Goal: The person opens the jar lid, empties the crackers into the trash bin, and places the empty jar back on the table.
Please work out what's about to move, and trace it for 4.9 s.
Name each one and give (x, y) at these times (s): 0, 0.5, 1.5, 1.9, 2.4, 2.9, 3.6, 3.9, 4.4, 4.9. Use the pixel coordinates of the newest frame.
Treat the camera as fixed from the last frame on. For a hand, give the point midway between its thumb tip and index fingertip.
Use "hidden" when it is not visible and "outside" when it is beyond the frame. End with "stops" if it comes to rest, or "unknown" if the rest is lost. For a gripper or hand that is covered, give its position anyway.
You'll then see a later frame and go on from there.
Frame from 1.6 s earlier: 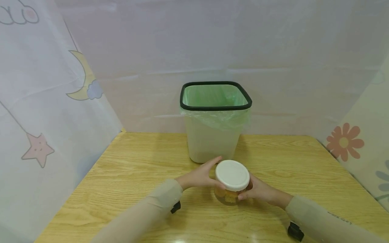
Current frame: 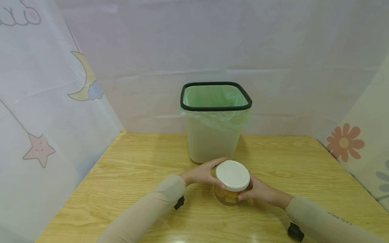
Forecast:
white round jar lid: (232, 175) (232, 175) (232, 175) (233, 174) (232, 175) (232, 175) (233, 174) (233, 172) (231, 170) (226, 169)

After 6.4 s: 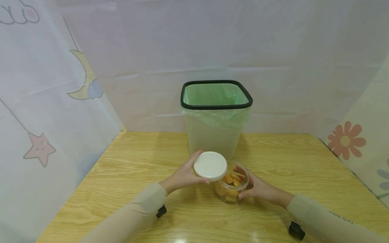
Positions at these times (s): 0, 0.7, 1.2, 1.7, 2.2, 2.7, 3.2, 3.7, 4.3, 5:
white round jar lid: (210, 165) (204, 165) (200, 165) (196, 167) (193, 168) (192, 171) (191, 173) (191, 175) (190, 180) (190, 185)
left hand: (210, 166) (205, 166) (200, 166) (196, 167) (194, 169) (192, 172) unknown

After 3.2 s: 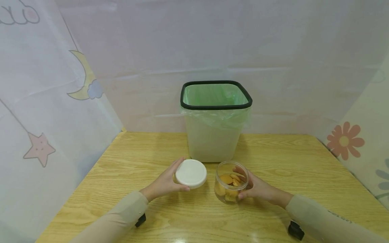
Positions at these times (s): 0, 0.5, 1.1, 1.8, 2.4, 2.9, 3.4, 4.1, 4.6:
white round jar lid: (191, 173) (190, 175) (190, 181) (190, 185) (188, 186) stops

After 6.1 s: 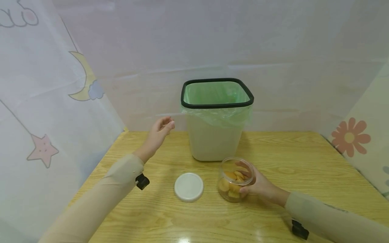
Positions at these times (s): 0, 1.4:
clear jar of crackers: (235, 180) (246, 167)
left hand: (176, 120) (187, 97)
right hand: (242, 174) (256, 161)

